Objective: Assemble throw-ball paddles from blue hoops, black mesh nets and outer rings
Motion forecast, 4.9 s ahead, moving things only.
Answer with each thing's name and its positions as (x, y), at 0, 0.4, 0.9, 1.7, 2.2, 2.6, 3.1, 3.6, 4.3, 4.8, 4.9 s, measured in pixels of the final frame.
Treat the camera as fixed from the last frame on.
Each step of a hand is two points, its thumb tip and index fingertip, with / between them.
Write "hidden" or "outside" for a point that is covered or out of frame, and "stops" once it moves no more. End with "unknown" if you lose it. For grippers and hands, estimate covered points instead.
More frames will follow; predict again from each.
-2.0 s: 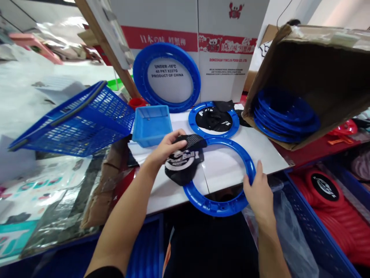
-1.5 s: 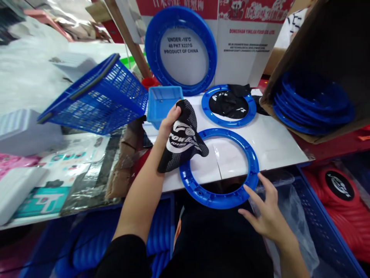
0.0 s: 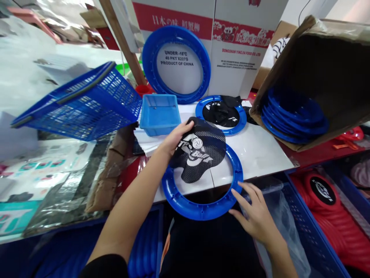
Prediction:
blue plastic hoop: (202, 180) (203, 178) (206, 178) (208, 183) (213, 174) (211, 170) (210, 173) (210, 174) (215, 173) stops
black mesh net with Throw Ball logo: (198, 151) (202, 172) (201, 165) (198, 167) (201, 164) (207, 169) (213, 167) (214, 169) (214, 166) stops
left hand: (198, 124)/(203, 125) (210, 148)/(210, 148) (193, 146)/(197, 142) (184, 148)/(187, 145) (212, 152)/(210, 155) (205, 147)/(205, 147) (201, 150)/(201, 144) (206, 155)/(205, 148) (206, 153)/(205, 153) (202, 153)/(212, 148) (211, 152)/(213, 149)
right hand: (232, 211)/(229, 193) (225, 195)/(224, 180) (225, 133)/(224, 132) (219, 147)/(219, 142) (223, 142)/(225, 138) (225, 143)/(222, 148) (221, 155)/(223, 153) (220, 158)/(214, 145) (217, 145)/(211, 144) (215, 144)/(209, 142) (215, 145)/(210, 146)

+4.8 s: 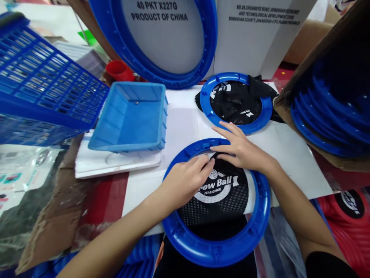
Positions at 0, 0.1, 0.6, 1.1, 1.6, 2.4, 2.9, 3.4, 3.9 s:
blue plastic hoop: (216, 201) (216, 202) (215, 202) (215, 202) (216, 202) (221, 192) (222, 197) (223, 196) (221, 190)
black mesh net with Throw Ball logo: (214, 189) (215, 190) (212, 186) (212, 186) (213, 185) (218, 181) (222, 188) (224, 194) (221, 189)
left hand: (200, 171)/(214, 162) (211, 174)/(215, 166) (197, 157)/(208, 151) (196, 159)/(209, 148) (197, 158)/(208, 148) (206, 179)/(208, 175) (227, 219)/(231, 218) (230, 245)/(235, 245) (224, 239)/(231, 240)
right hand: (219, 156)/(211, 153) (219, 158)/(212, 158) (215, 146)/(214, 148) (220, 147)/(214, 151) (222, 146)/(214, 147) (232, 153)/(220, 148) (236, 217)/(231, 215) (241, 233)/(235, 239) (240, 232)/(234, 241)

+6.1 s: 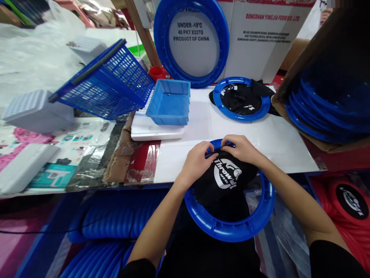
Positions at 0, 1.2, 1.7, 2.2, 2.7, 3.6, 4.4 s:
left hand: (215, 153)/(215, 152) (207, 152)/(217, 148) (208, 148)/(213, 146) (206, 150)/(212, 150) (206, 149)/(211, 149) (205, 150)/(211, 150) (204, 152)/(210, 151)
right hand: (222, 147)/(222, 149) (220, 143)/(218, 145) (213, 148)/(212, 149) stops

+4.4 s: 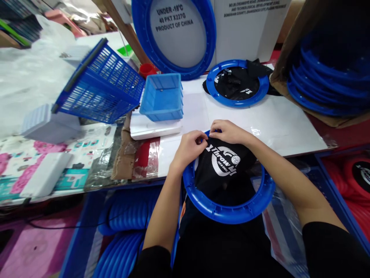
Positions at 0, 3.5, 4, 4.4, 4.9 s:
blue plastic hoop: (229, 176) (201, 157) (213, 157) (224, 156) (227, 181)
black mesh net with Throw Ball logo: (224, 163) hidden hidden (224, 152) (229, 173)
left hand: (203, 142)/(209, 140) (225, 145)/(224, 142) (227, 141)/(227, 138) (226, 135)/(224, 136) (222, 132)/(224, 136)

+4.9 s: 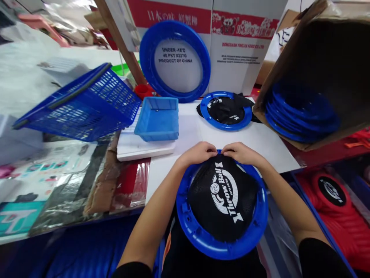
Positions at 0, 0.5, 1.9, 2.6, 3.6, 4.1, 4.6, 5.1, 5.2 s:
blue plastic hoop: (222, 204) (222, 203) (220, 199) (224, 207) (227, 215) (226, 214) (226, 212) (226, 215) (227, 216)
black mesh net with Throw Ball logo: (223, 195) (223, 194) (221, 193) (225, 203) (229, 206) stops
left hand: (216, 154)/(217, 157) (213, 155)/(220, 156) (210, 156)/(216, 157) (220, 174)/(221, 168) (214, 164)/(216, 166) (215, 164)/(217, 159) (212, 164)/(213, 164) (209, 169)/(213, 172) (212, 170)/(213, 173)
right hand: (224, 153)/(219, 157) (224, 153)/(220, 155) (254, 192)/(252, 183) (239, 181)/(229, 168) (238, 166)/(238, 168) (236, 165)/(237, 167) (234, 163)/(235, 165) (232, 164)/(232, 166) (232, 164)/(232, 166)

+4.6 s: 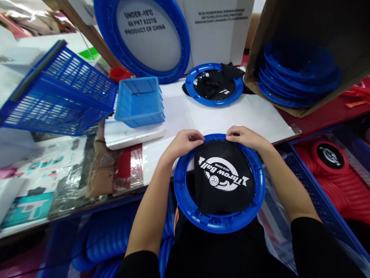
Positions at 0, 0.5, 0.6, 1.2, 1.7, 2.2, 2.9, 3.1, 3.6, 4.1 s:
left hand: (202, 141)/(204, 142) (199, 146)/(205, 149) (202, 147)/(204, 150) (203, 148)/(207, 149) (206, 154)/(223, 145) (212, 146)/(215, 147) (208, 143)/(208, 146) (208, 141)/(208, 145) (207, 146)/(207, 147) (205, 143)/(205, 146)
right hand: (225, 138)/(227, 140) (223, 139)/(224, 141) (223, 139)/(224, 141) (222, 141)/(223, 143) (222, 140)/(222, 143) (220, 139)/(220, 143) (214, 141)/(215, 143) stops

